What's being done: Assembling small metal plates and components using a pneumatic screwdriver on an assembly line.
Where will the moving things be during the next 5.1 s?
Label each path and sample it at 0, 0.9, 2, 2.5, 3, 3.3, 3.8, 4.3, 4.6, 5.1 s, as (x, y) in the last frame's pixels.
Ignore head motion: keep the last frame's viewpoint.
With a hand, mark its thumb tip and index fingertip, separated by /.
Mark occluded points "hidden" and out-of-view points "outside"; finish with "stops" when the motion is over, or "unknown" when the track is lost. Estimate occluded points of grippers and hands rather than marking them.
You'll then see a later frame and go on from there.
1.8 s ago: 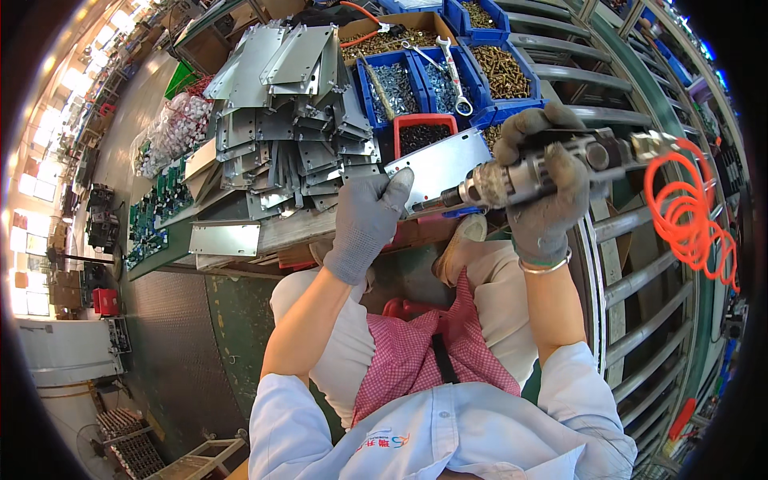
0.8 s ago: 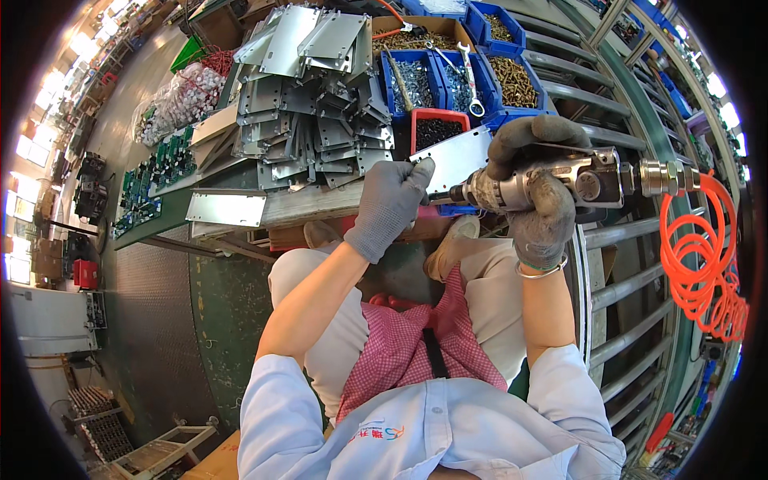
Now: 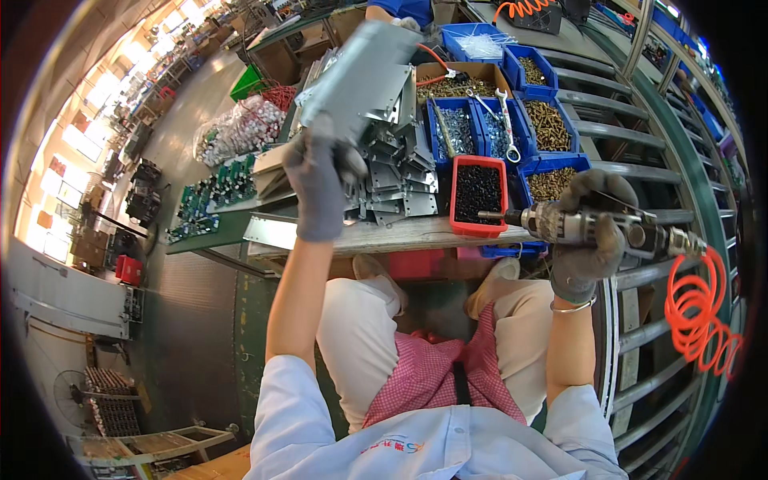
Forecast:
pneumatic screwdriver with orange coiled hose: (582, 227) (518, 215) (588, 228) (591, 224) (577, 211) (573, 210) (591, 169) (568, 170) (572, 174) (577, 174)
rectangular metal plate with holes: (358, 78) (335, 94) hidden hidden hidden hidden hidden hidden hidden hidden
rectangular metal plate with holes: (274, 233) (291, 238) (483, 195) (475, 188) stops
left hand: (322, 118)/(346, 147) (274, 248)/(286, 210) (467, 200)/(464, 189) (444, 138)/(446, 140) (441, 114)/(444, 116) (443, 99)/(455, 96) (450, 154)/(466, 152) (451, 176)/(461, 174) (454, 173)/(464, 178) (466, 173)/(474, 178)
right hand: (604, 222)/(615, 175) (530, 202)/(526, 155) (606, 212)/(594, 175) (603, 213)/(588, 176) (589, 200)/(577, 166) (594, 195)/(582, 160) (604, 152)/(603, 124) (586, 154)/(582, 131) (592, 157)/(588, 134) (598, 158)/(594, 137)

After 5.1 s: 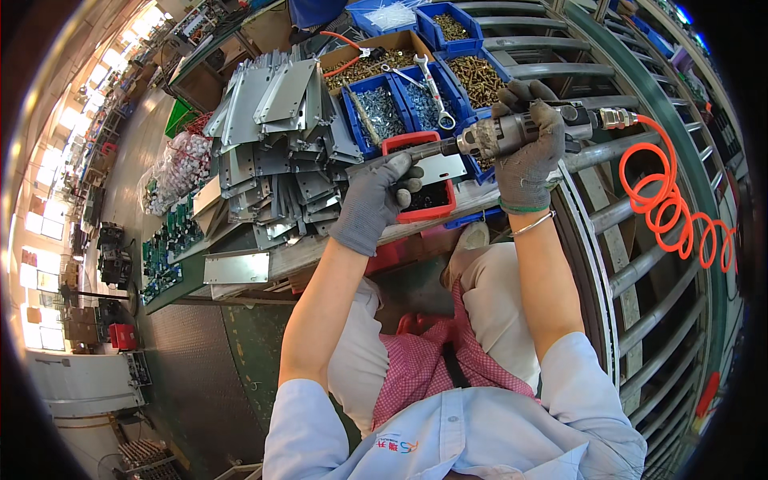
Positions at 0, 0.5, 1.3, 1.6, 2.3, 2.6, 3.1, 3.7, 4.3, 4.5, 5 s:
pneumatic screwdriver with orange coiled hose: (523, 130) (530, 133) (513, 91) (463, 58) (510, 112) (533, 126) (537, 125) (524, 113) (498, 87) (470, 72) (522, 119)
left hand: (399, 156)/(411, 159) (412, 151)/(423, 160) (406, 153)/(424, 145) (409, 150)/(429, 147) (408, 153)/(431, 148) (407, 150)/(421, 152) (410, 147)/(422, 164) (437, 154)/(443, 168) (417, 154)/(433, 143) (417, 158)/(430, 146) (413, 159)/(429, 146)
right hand: (544, 106)/(535, 83) (548, 107)/(540, 94) (494, 76)/(496, 66) (435, 56)/(444, 53) (505, 85)/(500, 51) (553, 102)/(547, 72) (558, 100)/(547, 73) (514, 91)/(520, 80) (462, 82)/(466, 73) (439, 78)/(450, 72) (520, 100)/(514, 60)

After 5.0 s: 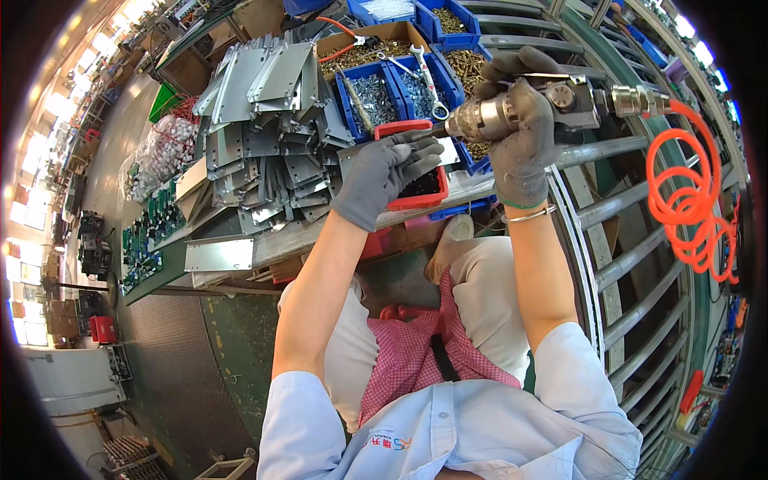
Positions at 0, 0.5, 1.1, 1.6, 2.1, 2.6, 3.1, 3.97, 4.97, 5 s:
pneumatic screwdriver with orange coiled hose: (526, 109) (511, 110) (504, 106) (498, 103) (474, 104) (398, 92) (355, 81) (371, 89) (456, 116) (456, 116)
rectangular metal plate with holes: (398, 158) (398, 158) (398, 158) (398, 158) (406, 166) (410, 165) (418, 159) stops
left hand: (406, 146)/(422, 134) (384, 141)/(395, 139) (399, 150)/(407, 154) (323, 165)/(337, 166) (377, 186)/(375, 202) (387, 185)/(381, 206) (390, 185)/(388, 205) (389, 184)/(388, 202) (337, 161)/(352, 171) (336, 160)/(352, 169)
right hand: (525, 91)/(521, 54) (519, 87)/(514, 61) (514, 80)/(508, 61) (492, 82)/(491, 70) (468, 79)/(465, 64) (368, 84)/(369, 77) (316, 95)/(332, 81) (335, 96)/(330, 75) (472, 82)/(462, 64) (473, 83)/(462, 64)

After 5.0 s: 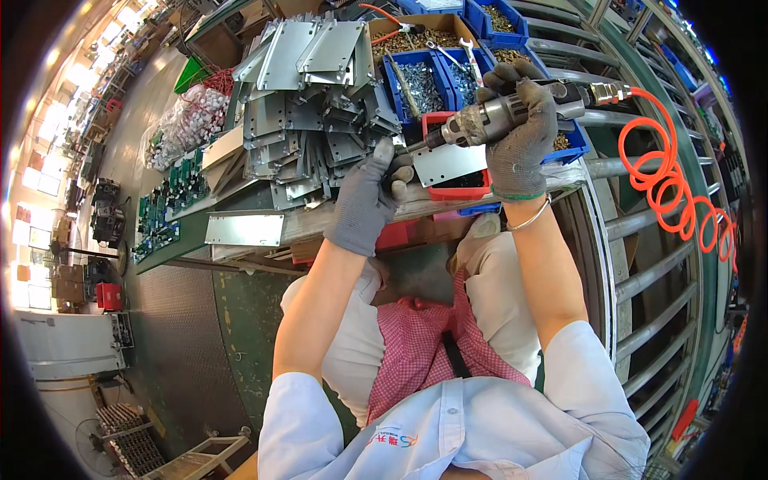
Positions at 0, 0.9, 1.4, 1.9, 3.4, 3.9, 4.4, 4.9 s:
pneumatic screwdriver with orange coiled hose: (510, 113) (560, 122) (560, 121) (515, 135) (561, 129) (532, 121) (514, 117) (525, 117)
left hand: (382, 142)/(395, 153) (404, 31)/(420, 55) (385, 128)/(390, 118) (427, 152)/(418, 177) (423, 83)/(425, 83) (405, 160)/(409, 154) (393, 148)/(404, 153) (426, 157)/(425, 146)
right hand: (531, 83)/(520, 63) (590, 113)/(582, 101) (587, 104)/(577, 90) (539, 105)/(526, 94) (582, 108)/(572, 90) (557, 97)/(547, 77) (541, 91)/(529, 71) (548, 93)/(536, 74)

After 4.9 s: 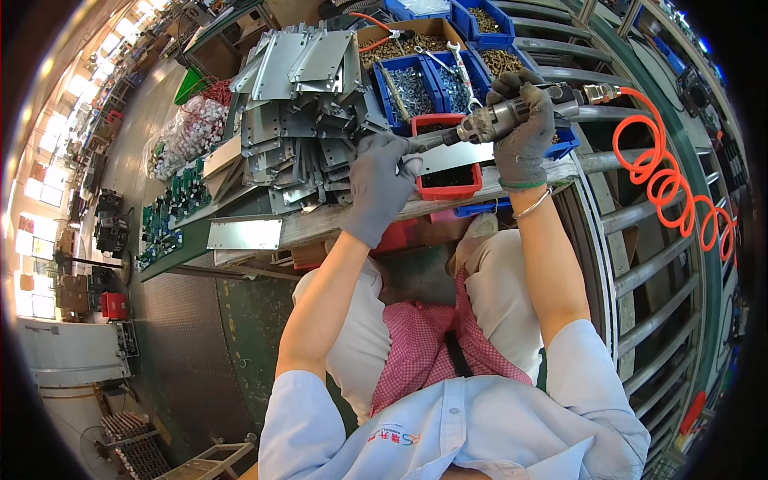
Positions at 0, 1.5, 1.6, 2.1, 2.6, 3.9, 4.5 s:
pneumatic screwdriver with orange coiled hose: (511, 114) (404, 105) (428, 109) (423, 102) (559, 179) (500, 159) (568, 192)
rectangular metal plate with holes: (458, 155) (445, 149) (458, 149) (454, 151) (370, 89) hidden hidden
rectangular metal plate with holes: (245, 234) (245, 234) (245, 234) (245, 234) (245, 234) (244, 231) (436, 148)
left hand: (417, 158)/(416, 148) (393, 146)/(391, 147) (409, 146)/(407, 146) (410, 152)/(403, 156) (317, 110)/(308, 115) (222, 244)/(232, 220) (422, 166)/(434, 142)
right hand: (532, 89)/(520, 72) (369, 133)/(359, 109) (390, 133)/(379, 109) (388, 121)/(375, 102) (574, 190)/(587, 115) (480, 151)/(471, 116) (582, 178)/(552, 139)

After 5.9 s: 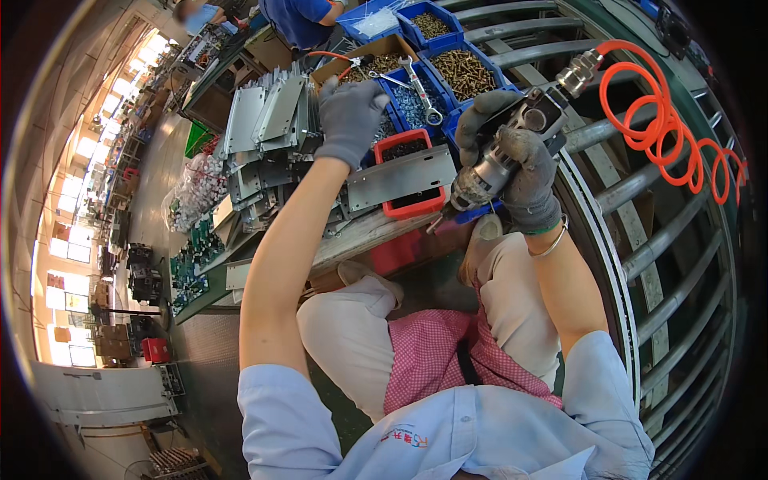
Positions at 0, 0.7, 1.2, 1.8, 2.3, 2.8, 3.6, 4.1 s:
pneumatic screwdriver with orange coiled hose: (510, 150) (521, 144) (535, 132) (516, 115) (444, 68) (474, 86) (514, 103) (492, 112)
left hand: (383, 98)/(378, 97) (407, 172)/(418, 175) (410, 165)/(426, 176) (450, 177)/(431, 136) (461, 182)/(431, 138) (452, 174)/(426, 130) (371, 123)/(373, 115) (374, 163)/(382, 153)
right hand: (510, 134)/(482, 100) (551, 118)/(535, 80) (565, 104)/(546, 78) (511, 94)/(504, 73) (411, 65)/(418, 65) (458, 69)/(449, 51) (531, 76)/(517, 55) (506, 82)/(490, 58)

